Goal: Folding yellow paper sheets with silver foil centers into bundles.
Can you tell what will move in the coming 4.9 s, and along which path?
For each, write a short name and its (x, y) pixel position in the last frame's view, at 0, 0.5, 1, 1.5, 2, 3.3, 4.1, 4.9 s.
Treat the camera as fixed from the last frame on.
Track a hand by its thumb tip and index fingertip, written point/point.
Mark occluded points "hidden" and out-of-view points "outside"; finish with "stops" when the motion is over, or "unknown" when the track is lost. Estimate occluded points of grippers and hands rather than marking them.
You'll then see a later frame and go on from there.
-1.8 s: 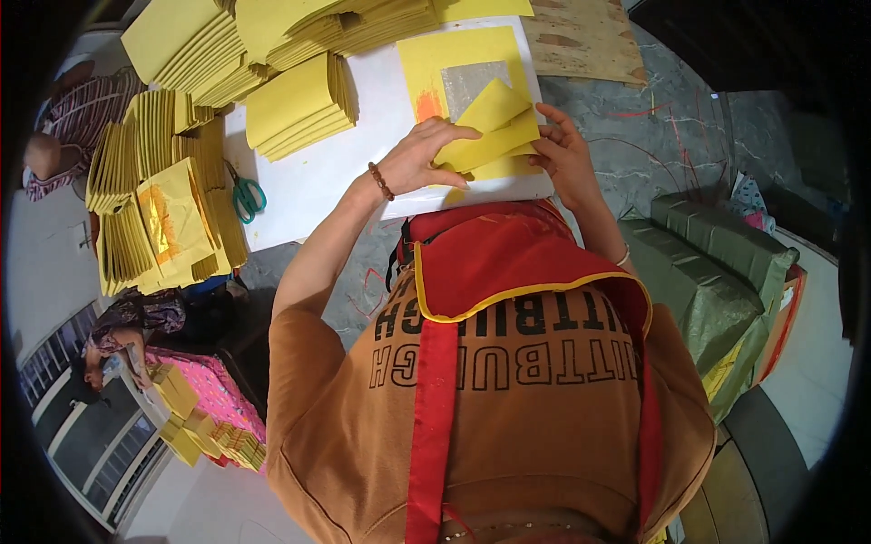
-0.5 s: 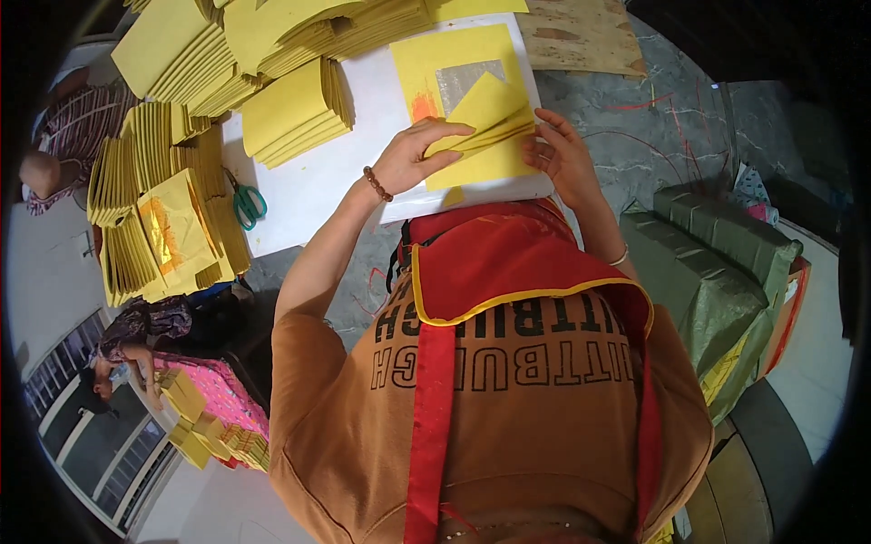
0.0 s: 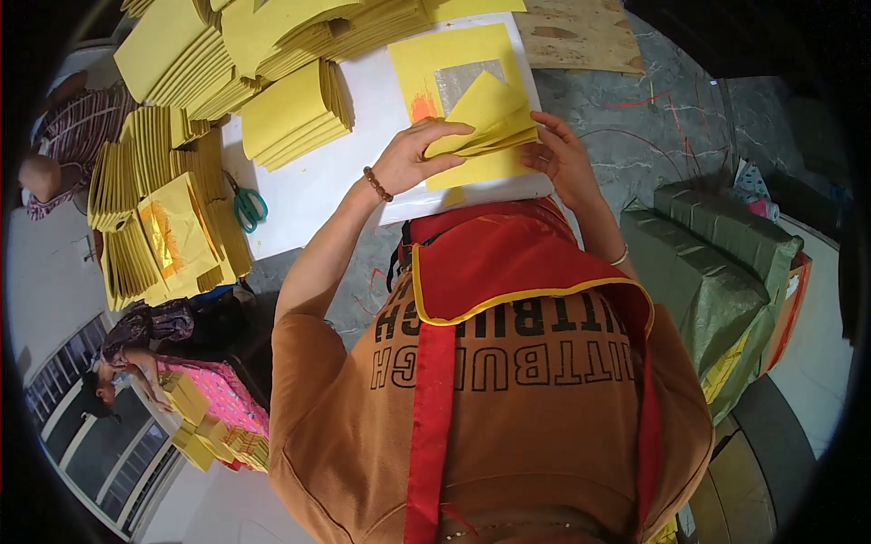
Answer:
bunch of yellow foil-centered sheets with orange marks: (465, 103) (463, 99) (465, 98) (465, 99) (464, 98) (465, 101) (463, 103) (473, 86)
left hand: (459, 160)/(467, 130) (467, 178)/(490, 155) (466, 190)/(489, 148) (452, 151)/(471, 129) (451, 144)/(455, 121) (439, 141)/(442, 146) (442, 142)/(448, 150) (482, 99)/(471, 85)
right hand: (541, 128)/(532, 116) (550, 124)/(546, 107) (545, 126)/(538, 109) (545, 124)/(538, 108) (545, 116)/(538, 103) (536, 107)/(513, 99) (534, 106)/(512, 97) (480, 148)/(486, 102)

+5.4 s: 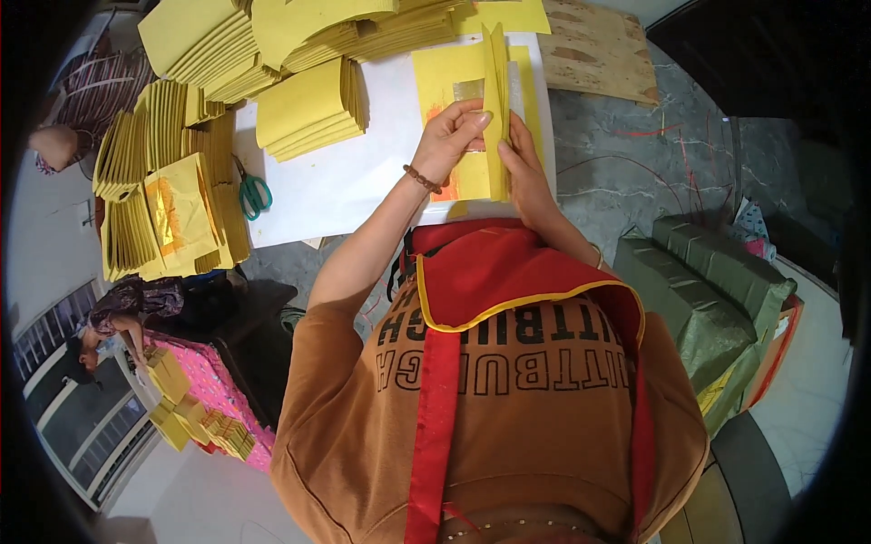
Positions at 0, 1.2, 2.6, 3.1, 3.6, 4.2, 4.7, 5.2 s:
bunch of yellow foil-centered sheets with orange marks: (495, 109) (478, 114) stops
left hand: (483, 115)/(485, 106) (481, 114)/(468, 84) (496, 123)/(486, 92) (481, 111)/(475, 84) (495, 121)/(489, 95) (476, 111)/(475, 88) (495, 121)/(491, 95) (481, 118)/(476, 84)

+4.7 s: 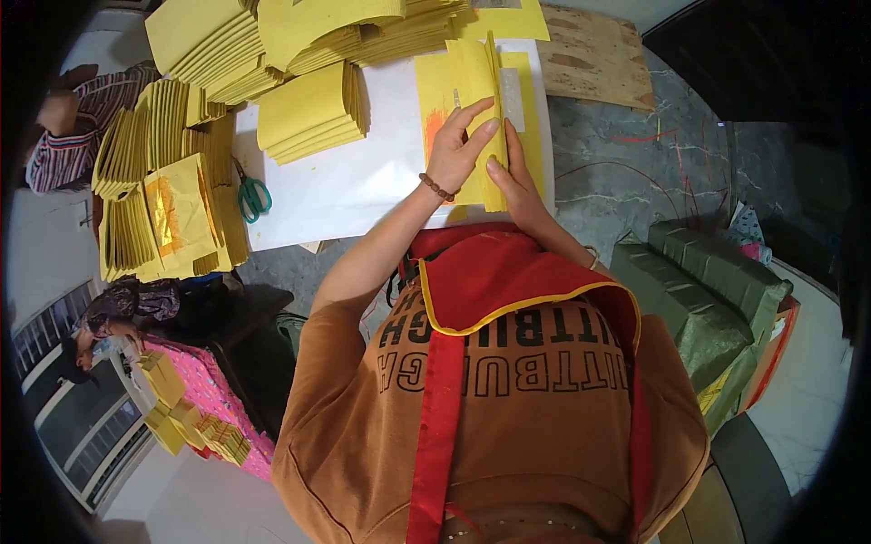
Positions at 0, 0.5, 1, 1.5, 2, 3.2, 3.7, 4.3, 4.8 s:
bunch of yellow foil-centered sheets with orange marks: (485, 116) (483, 116) (486, 117) (488, 117) (488, 117) (489, 116) (489, 125) (487, 128) (503, 119)
left hand: (496, 126)/(491, 101) (481, 123)/(477, 89) (496, 125)/(492, 102) (483, 121)/(482, 96) (496, 125)/(491, 102) (493, 126)/(489, 104) (480, 129)/(477, 121) (453, 112)/(462, 93) (439, 117)/(471, 80)

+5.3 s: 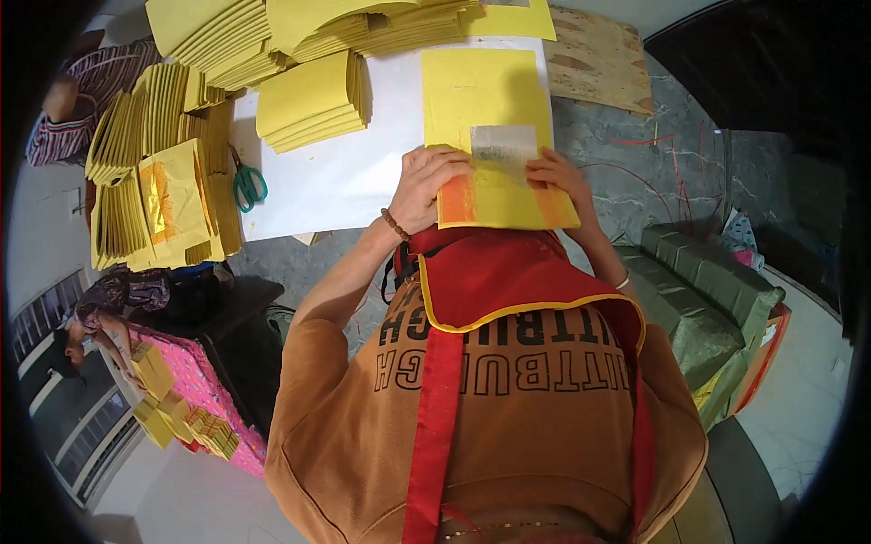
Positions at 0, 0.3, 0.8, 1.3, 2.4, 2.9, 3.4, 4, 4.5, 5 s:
bunch of yellow foil-centered sheets with orange marks: (501, 166) (506, 153) (494, 126) (489, 125) (487, 128) (487, 118) (297, 94) (316, 92) (299, 85) (299, 85)
folded yellow paper bundle: (333, 15) (333, 15) (333, 15) (333, 15) (333, 15) (333, 15) (333, 15) (333, 15) outside outside
left hand: (462, 188)/(473, 170) (459, 171)/(459, 163) (455, 133)/(441, 122) (502, 172)/(508, 128) (482, 172)/(511, 147) (501, 152)/(510, 125) (296, 110)/(309, 82) (324, 131)/(316, 90) (318, 92)/(330, 54) outside
right hand: (537, 193)/(539, 162) (533, 176)/(529, 160) (530, 144)/(546, 114) (528, 142)/(536, 122) (542, 160)/(558, 145) (563, 147)/(564, 140) (565, 139)/(565, 131) (458, 6)/outside outside outside

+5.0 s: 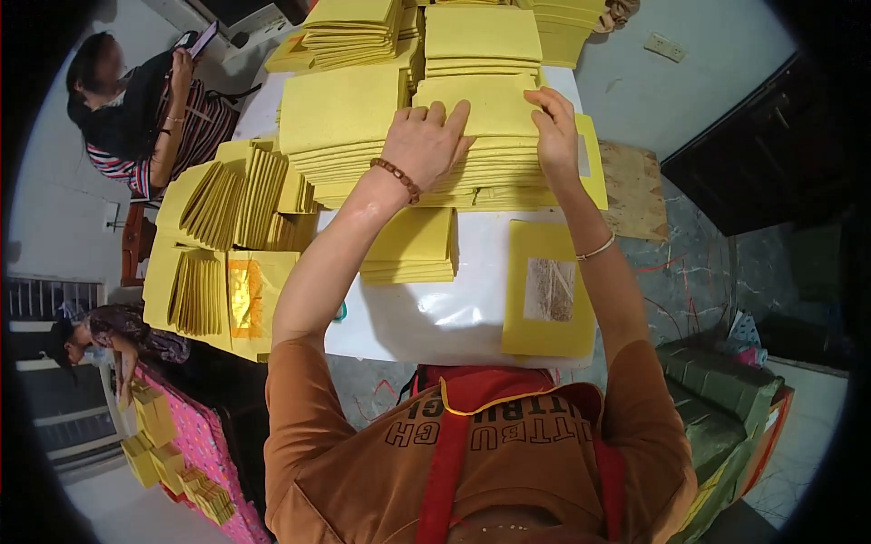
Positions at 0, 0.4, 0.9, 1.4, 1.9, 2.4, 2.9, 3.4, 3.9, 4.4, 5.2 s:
folded yellow paper bundle: (479, 106) (483, 105) (491, 110) (492, 112) (488, 112) (484, 124) (484, 124) (484, 124) hidden hidden hidden
left hand: (463, 139)/(462, 102) (451, 141)/(471, 105) (461, 171)/(477, 111) (466, 191)/(482, 122) (469, 193)/(484, 128) (474, 187)/(488, 122) (519, 225)/(524, 176) (520, 287)/(498, 263) (540, 339)/(549, 309) (537, 327)/(540, 316) (529, 326)/(545, 315)
right hand: (534, 113)/(530, 94) (530, 108)/(524, 97) (515, 125)/(514, 100) (507, 154)/(512, 107) (526, 116)/(509, 104) (564, 120)/(550, 113) (616, 261)/(610, 253) (589, 296)/(586, 284) (605, 307)/(589, 299) stops

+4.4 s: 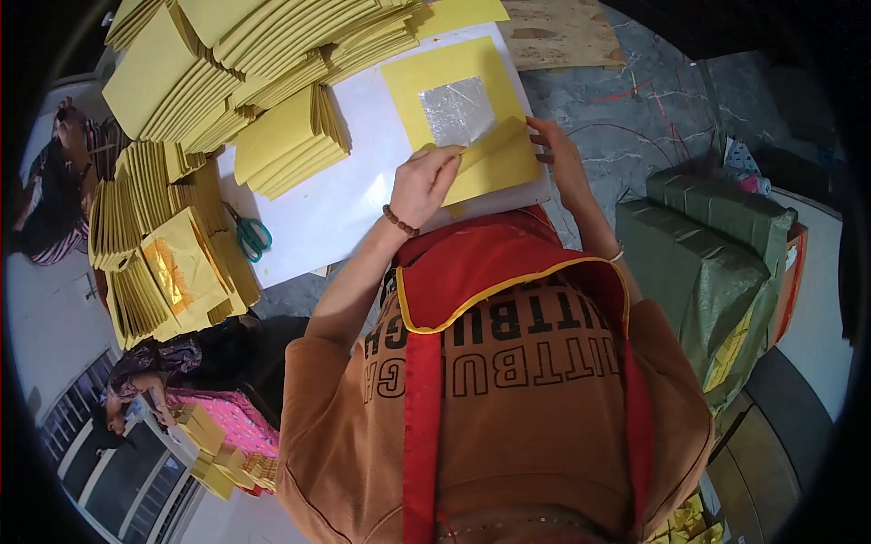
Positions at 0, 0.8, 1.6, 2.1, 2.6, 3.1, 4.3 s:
left hand: (460, 167)/(461, 154) (452, 170)/(465, 150) (456, 161)/(455, 157) (477, 197)/(485, 159) (474, 196)/(479, 156) (451, 162)/(446, 157) (465, 183)/(465, 165)
right hand: (552, 122)/(527, 118) (546, 126)/(524, 119) (538, 134)/(533, 116) (540, 129)/(527, 118) (549, 124)/(532, 115) (527, 145)/(524, 126) (546, 120)/(523, 116)

